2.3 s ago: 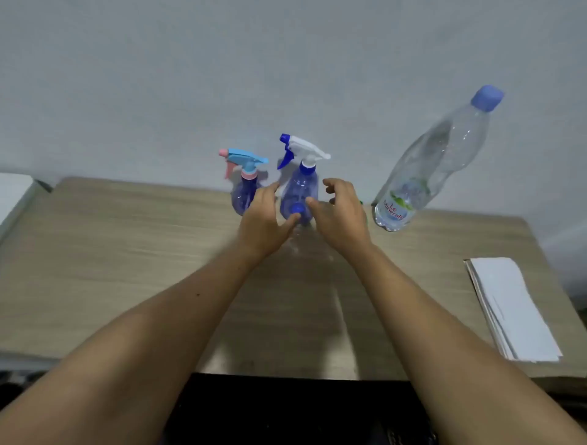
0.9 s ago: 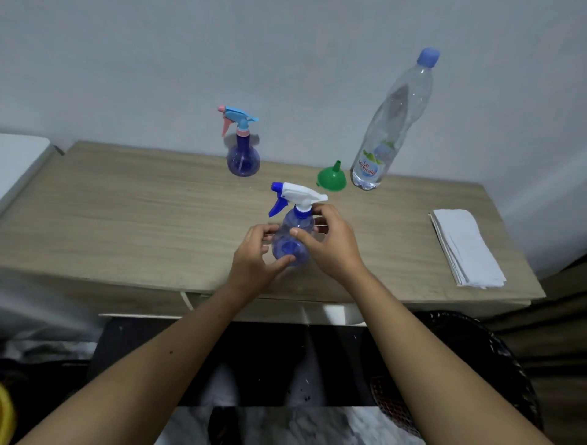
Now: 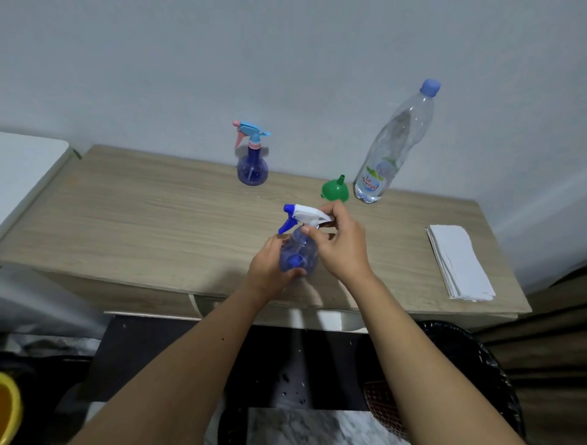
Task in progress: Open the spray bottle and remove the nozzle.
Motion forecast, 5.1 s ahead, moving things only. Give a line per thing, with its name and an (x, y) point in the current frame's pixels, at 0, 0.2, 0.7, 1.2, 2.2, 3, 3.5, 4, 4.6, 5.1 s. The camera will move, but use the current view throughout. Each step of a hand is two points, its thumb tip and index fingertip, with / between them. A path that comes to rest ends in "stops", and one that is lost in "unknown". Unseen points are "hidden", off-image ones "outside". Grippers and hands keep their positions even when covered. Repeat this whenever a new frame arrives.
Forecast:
white and blue spray nozzle: (306, 217) (308, 220) (308, 215) (311, 221) (308, 221) (310, 220) (309, 220) (337, 162) (370, 152) (331, 250)
right hand: (306, 230)/(317, 220) (304, 239)/(319, 224) (304, 241)/(324, 226) (314, 238)/(321, 220) (305, 244)/(324, 223) (314, 243)/(323, 223) (304, 240)/(320, 220) (332, 186)/(352, 159) (371, 173)/(385, 151) (331, 261)/(337, 248)

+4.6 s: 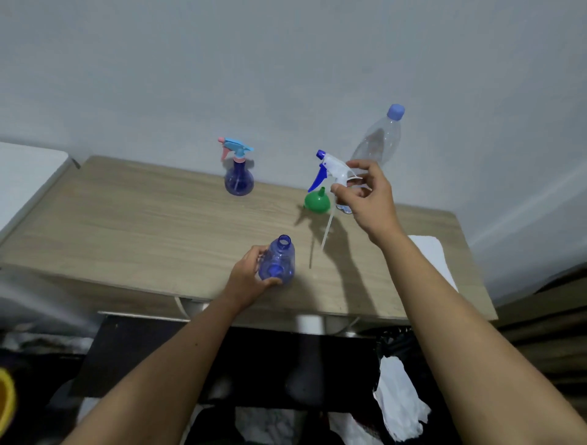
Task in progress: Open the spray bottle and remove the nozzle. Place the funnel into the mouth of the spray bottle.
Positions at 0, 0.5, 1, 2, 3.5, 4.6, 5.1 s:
white and blue spray nozzle: (335, 171) (308, 258) (307, 260) stops
green funnel: (317, 201) (317, 201) (317, 201) (316, 201) (313, 235) (284, 231) (287, 231)
right hand: (336, 190)/(348, 170) (307, 268)/(314, 256) (310, 265)/(323, 254) (309, 210)/(326, 197) (301, 244)/(318, 221) (272, 248)/(285, 224) (274, 246)/(289, 212)

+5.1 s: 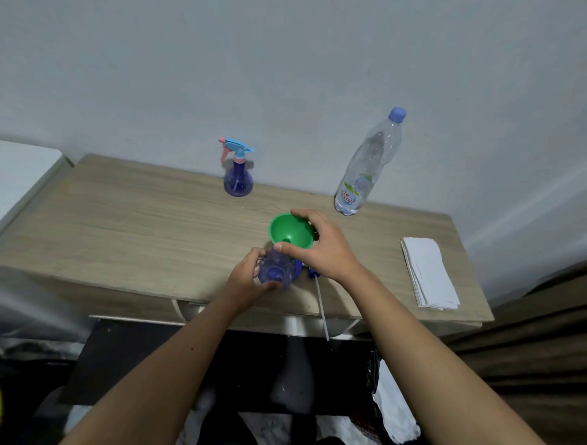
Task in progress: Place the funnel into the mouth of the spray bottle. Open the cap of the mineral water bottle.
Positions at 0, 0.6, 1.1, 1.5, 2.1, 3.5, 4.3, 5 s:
clear mineral water bottle: (369, 166) (369, 166) (369, 166) (369, 166) (372, 159) (393, 261) (381, 260) (382, 257)
light blue bottle cap: (397, 115) (397, 115) (397, 115) (397, 115) (397, 114) (435, 221) (456, 224) (455, 221)
left hand: (282, 285)/(268, 260) (285, 294)/(253, 253) (343, 296)/(328, 275) (369, 244)/(338, 214) (372, 193)/(347, 175) (388, 303)/(362, 269) (376, 300)/(360, 267) (376, 300)/(360, 267)
right hand: (277, 247)/(292, 213) (295, 237)/(308, 207) (364, 243)/(374, 220) (380, 214)/(392, 193) (373, 163)/(395, 142) (400, 266)/(428, 233) (425, 221)/(433, 207) (430, 222)/(433, 211)

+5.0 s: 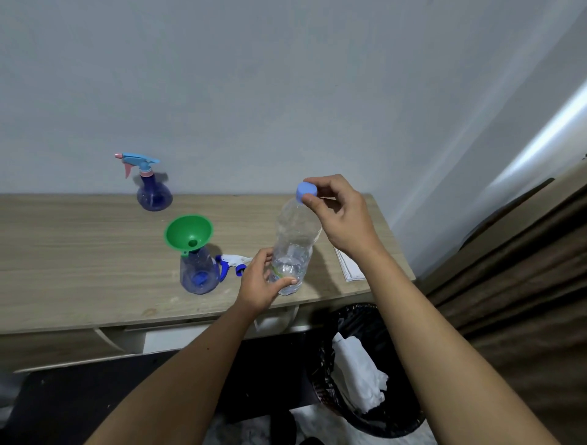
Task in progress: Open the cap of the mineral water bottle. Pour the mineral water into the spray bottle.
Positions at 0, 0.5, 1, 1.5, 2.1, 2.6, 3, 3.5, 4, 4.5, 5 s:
clear mineral water bottle: (295, 241) (296, 239) (296, 240) (293, 238) (296, 237) (299, 241) (292, 241) (285, 241) (272, 244) (272, 282) (274, 276)
light blue bottle cap: (306, 192) (306, 186) (342, 212) (324, 280) (324, 284) hidden hidden hidden hidden hidden hidden
left hand: (295, 282)/(278, 255) (294, 283)/(279, 256) (295, 284)/(279, 256) (294, 283)/(281, 255) (297, 284)/(277, 253) (281, 297)/(257, 259) (209, 299)/(187, 281) (201, 269)/(182, 247) (200, 267)/(188, 248) stops
right hand: (305, 198)/(307, 188) (304, 196)/(301, 174) (337, 223)/(339, 205) (321, 290)/(323, 278) (318, 294)/(324, 275) (290, 266)/(324, 228) (275, 251)/(316, 215) (271, 251)/(309, 213) (256, 243)/(290, 194) (243, 280)/(251, 227) (243, 276)/(246, 222)

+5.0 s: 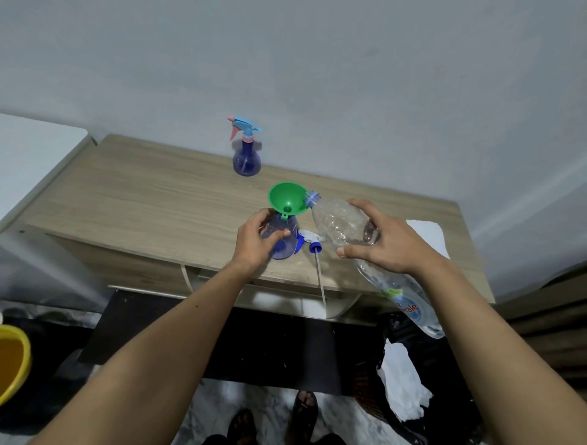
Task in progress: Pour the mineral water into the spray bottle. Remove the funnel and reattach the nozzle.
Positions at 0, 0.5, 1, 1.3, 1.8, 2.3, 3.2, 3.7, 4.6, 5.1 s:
clear mineral water bottle: (371, 257) (373, 249) (377, 247) (380, 246) (380, 243) (382, 243) (370, 214) (371, 208) (380, 207) (383, 201)
right hand: (339, 251)/(348, 200) (339, 245)/(347, 194) (343, 248)/(347, 194) (345, 250)/(349, 196) (346, 251)/(348, 196) (347, 252)/(349, 195) (352, 218)/(392, 173) (355, 214)/(396, 179) (365, 214)/(409, 182) (344, 216)/(391, 199)

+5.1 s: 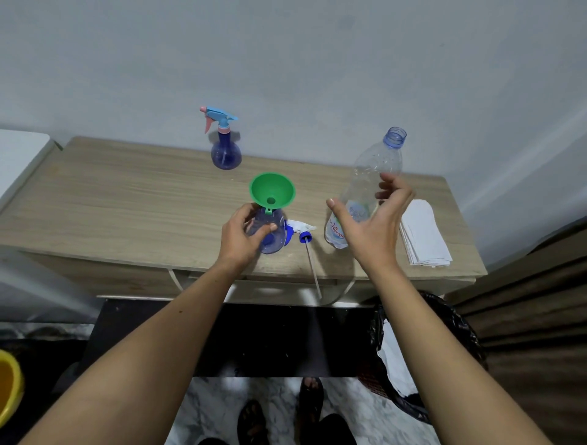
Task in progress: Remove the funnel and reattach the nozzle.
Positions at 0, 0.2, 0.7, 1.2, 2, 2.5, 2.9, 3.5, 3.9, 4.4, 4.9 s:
white and blue spray nozzle: (299, 228) (299, 228) (299, 228) (299, 228) (299, 228) (299, 228) (299, 228) (299, 228) (298, 233) (303, 216) (300, 145)
green funnel: (272, 191) (272, 191) (272, 190) (275, 185) (293, 186) (291, 194) (292, 196) (289, 203) stops
right hand: (330, 203)/(378, 182) (307, 210)/(330, 189) (286, 210)/(283, 204) (289, 203)/(288, 200) (301, 201)/(303, 201) (292, 213)/(295, 211) (293, 215)/(297, 209) (300, 242)/(309, 238) (300, 239)/(309, 235) (310, 225)/(318, 221) (303, 173)/(311, 160)

